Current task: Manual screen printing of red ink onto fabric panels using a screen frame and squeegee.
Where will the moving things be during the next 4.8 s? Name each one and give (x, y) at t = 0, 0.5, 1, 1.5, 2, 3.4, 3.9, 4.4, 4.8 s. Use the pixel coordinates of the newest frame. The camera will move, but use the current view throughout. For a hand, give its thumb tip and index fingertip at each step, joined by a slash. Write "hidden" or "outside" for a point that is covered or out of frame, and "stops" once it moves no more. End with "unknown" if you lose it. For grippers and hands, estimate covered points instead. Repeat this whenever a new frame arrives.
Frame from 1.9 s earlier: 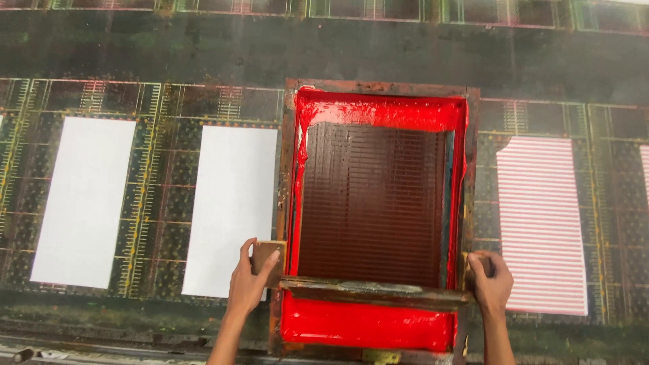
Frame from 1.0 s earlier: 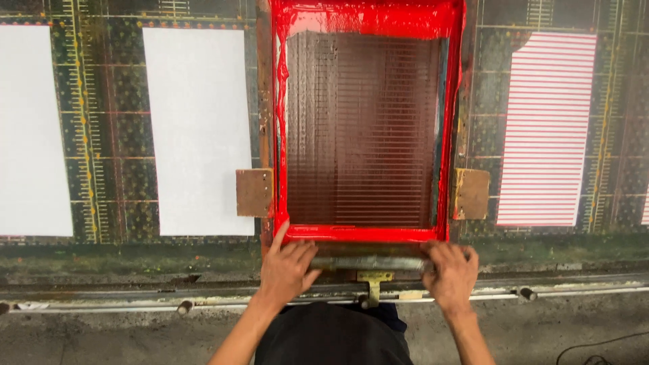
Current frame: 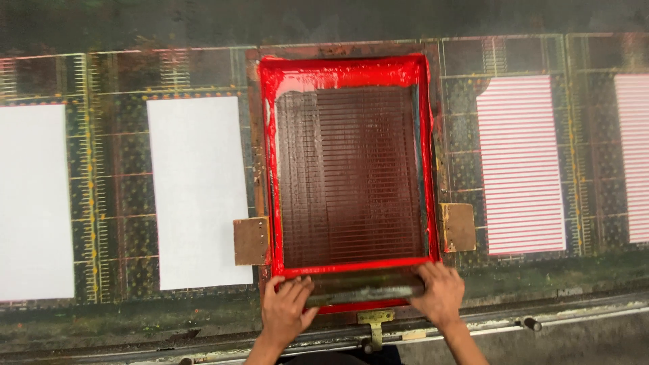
wooden screen frame with red ink: (350, 180) (358, 201) (346, 191) (351, 214) (346, 199) (346, 199) (346, 197) (347, 188) (348, 193)
long wooden squeegee: (362, 287) (368, 276) (356, 278) (358, 300) (359, 298) (360, 310) (359, 272) (364, 276) (359, 257)
left hand: (318, 302)/(315, 283) (266, 255)/(245, 237) (240, 250)/(224, 242) (247, 273)/(237, 260) (319, 314)/(304, 287) (319, 330)/(308, 307) (253, 259)/(228, 230) (256, 256)/(243, 240) (278, 241)/(257, 224)
right hand: (405, 283)/(413, 275) (454, 222)/(462, 212) (450, 217)/(455, 215) (450, 242)/(453, 246) (407, 304)/(417, 278) (393, 321)/(418, 295) (452, 205)/(451, 220) (466, 219)/(462, 224) (438, 213)/(446, 210)

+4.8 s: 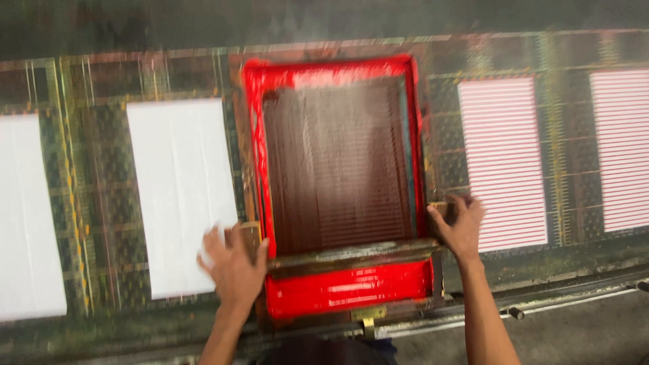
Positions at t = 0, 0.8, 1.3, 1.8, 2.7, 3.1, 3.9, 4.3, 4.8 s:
wooden screen frame with red ink: (340, 188) (341, 172) (341, 172) (341, 172) (306, 175) (329, 179) (322, 171) stops
long wooden squeegee: (353, 258) (349, 208) (347, 146) (346, 286) (315, 274) (333, 253) (322, 226) (311, 89) (326, 287)
left hand: (269, 245)/(247, 227) (293, 214)/(298, 200) (304, 159)/(300, 142) (307, 302)/(290, 272) (177, 248)/(175, 243) (243, 228)/(228, 219) (274, 239)/(274, 223) (269, 90)/(263, 86) (285, 302)/(274, 287)
right hand: (431, 210)/(439, 206) (408, 208)/(409, 198) (403, 147)/(401, 137) (383, 292)/(394, 257) (400, 219)/(415, 215) (410, 202)/(427, 195) (385, 220)/(373, 210) (362, 89)/(370, 84) (364, 293)/(382, 270)

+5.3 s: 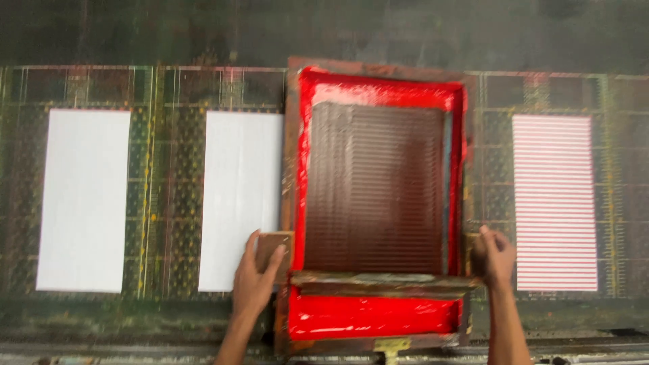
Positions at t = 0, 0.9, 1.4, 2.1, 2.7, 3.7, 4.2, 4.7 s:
wooden screen frame with red ink: (378, 206) (367, 205) (368, 198) (368, 198) (368, 198) (363, 201) (364, 195) (364, 195)
long wooden squeegee: (383, 283) (375, 276) (372, 329) (370, 157) (363, 296) (382, 275) (370, 284) (367, 266)
left hand: (280, 248)/(258, 231) (290, 247)/(262, 225) (320, 337)/(317, 323) (324, 161)/(323, 146) (305, 276)/(277, 243) (301, 240)/(277, 230) (330, 304)/(318, 274) (318, 275)/(320, 259)
right hand: (485, 229)/(483, 239) (457, 236)/(474, 230) (437, 338)/(436, 327) (433, 166)/(433, 153) (422, 278)/(449, 244) (473, 233)/(481, 237) (411, 299)/(424, 275) (430, 274)/(420, 260)

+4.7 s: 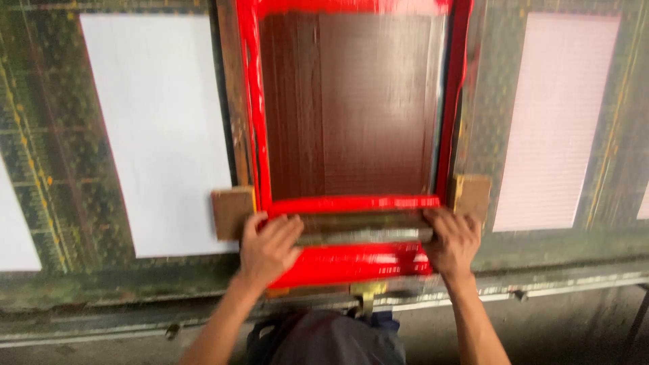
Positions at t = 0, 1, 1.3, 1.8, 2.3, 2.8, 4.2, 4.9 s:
wooden screen frame with red ink: (353, 132) (353, 132) (362, 125) (305, 126) (336, 137) (325, 179) (325, 179) (342, 134)
long wooden squeegee: (360, 228) (357, 258) (372, 233) (311, 239) (347, 227) (338, 277) (334, 290) (354, 240)
left hand: (302, 244)/(302, 226) (308, 276)/(298, 247) (249, 217)/(220, 186) (165, 207)/(147, 190) (246, 204)/(205, 179) (289, 292)/(278, 274) (253, 289)/(203, 246) (224, 206)/(198, 198)
right hand: (433, 230)/(423, 216) (401, 266)/(417, 225) (476, 168)/(483, 164) (439, 178)/(437, 172) (455, 171)/(462, 166) (407, 281)/(403, 269) (425, 253)/(475, 207) (478, 180)/(471, 178)

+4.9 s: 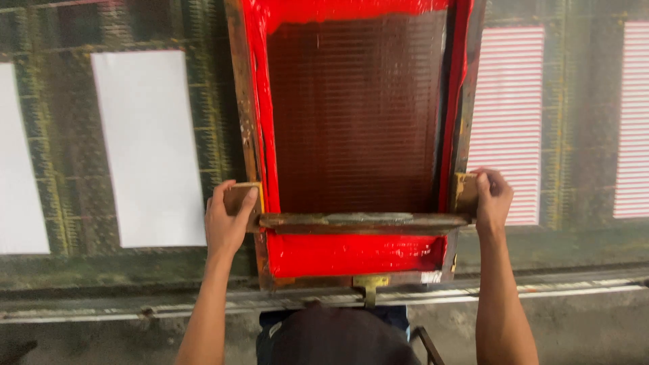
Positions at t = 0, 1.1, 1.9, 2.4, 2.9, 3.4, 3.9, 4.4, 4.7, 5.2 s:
wooden screen frame with red ink: (357, 132) (351, 129) (351, 129) (351, 129) (351, 129) (351, 129) (366, 139) (352, 112) (350, 128) (344, 123)
long wooden squeegee: (365, 222) (348, 288) (345, 70) (339, 145) (358, 36) (362, 293) (372, 259) (362, 269) (357, 255) (341, 258)
left hand: (257, 188)/(235, 184) (297, 297)/(295, 283) (288, 107)/(277, 85) (286, 184)/(276, 159) (300, 56)/(293, 25) (313, 307)/(309, 291) (230, 238)/(220, 215) (216, 246)/(202, 223) (228, 224)/(209, 209) (299, 271)/(282, 248)
right hand: (479, 171)/(474, 170) (421, 290)/(414, 278) (400, 51)/(399, 33) (412, 117)/(398, 101) (436, 40)/(440, 20) (425, 295)/(423, 282) (493, 197)/(486, 187) (489, 212)/(488, 195) (470, 198)/(475, 188) (398, 267)/(404, 242)

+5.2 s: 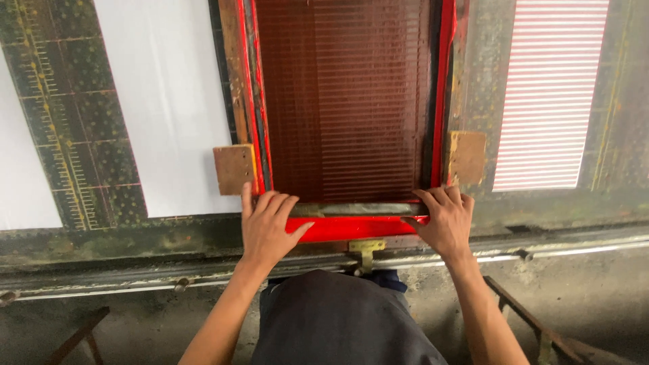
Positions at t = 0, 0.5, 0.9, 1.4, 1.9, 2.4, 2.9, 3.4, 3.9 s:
wooden screen frame with red ink: (350, 96) (350, 96) (350, 96) (350, 96) (364, 102) (347, 91) (351, 112) (344, 96) (344, 96)
long wooden squeegee: (355, 210) (351, 134) outside (351, 221) (358, 188) (340, 193) (347, 189) (345, 229) outside
left hand: (314, 221)/(297, 198) (293, 153)/(289, 123) outside (307, 234)/(292, 215) (220, 156)/(191, 140) (206, 155)/(181, 149) (230, 155)/(194, 147) (301, 244)/(293, 226) outside
right hand: (410, 221)/(417, 194) (423, 127)/(415, 118) outside (395, 228)/(416, 207) (473, 118)/(471, 131) (481, 131)/(468, 138) (458, 128)/(462, 132) (408, 237)/(404, 218) outside

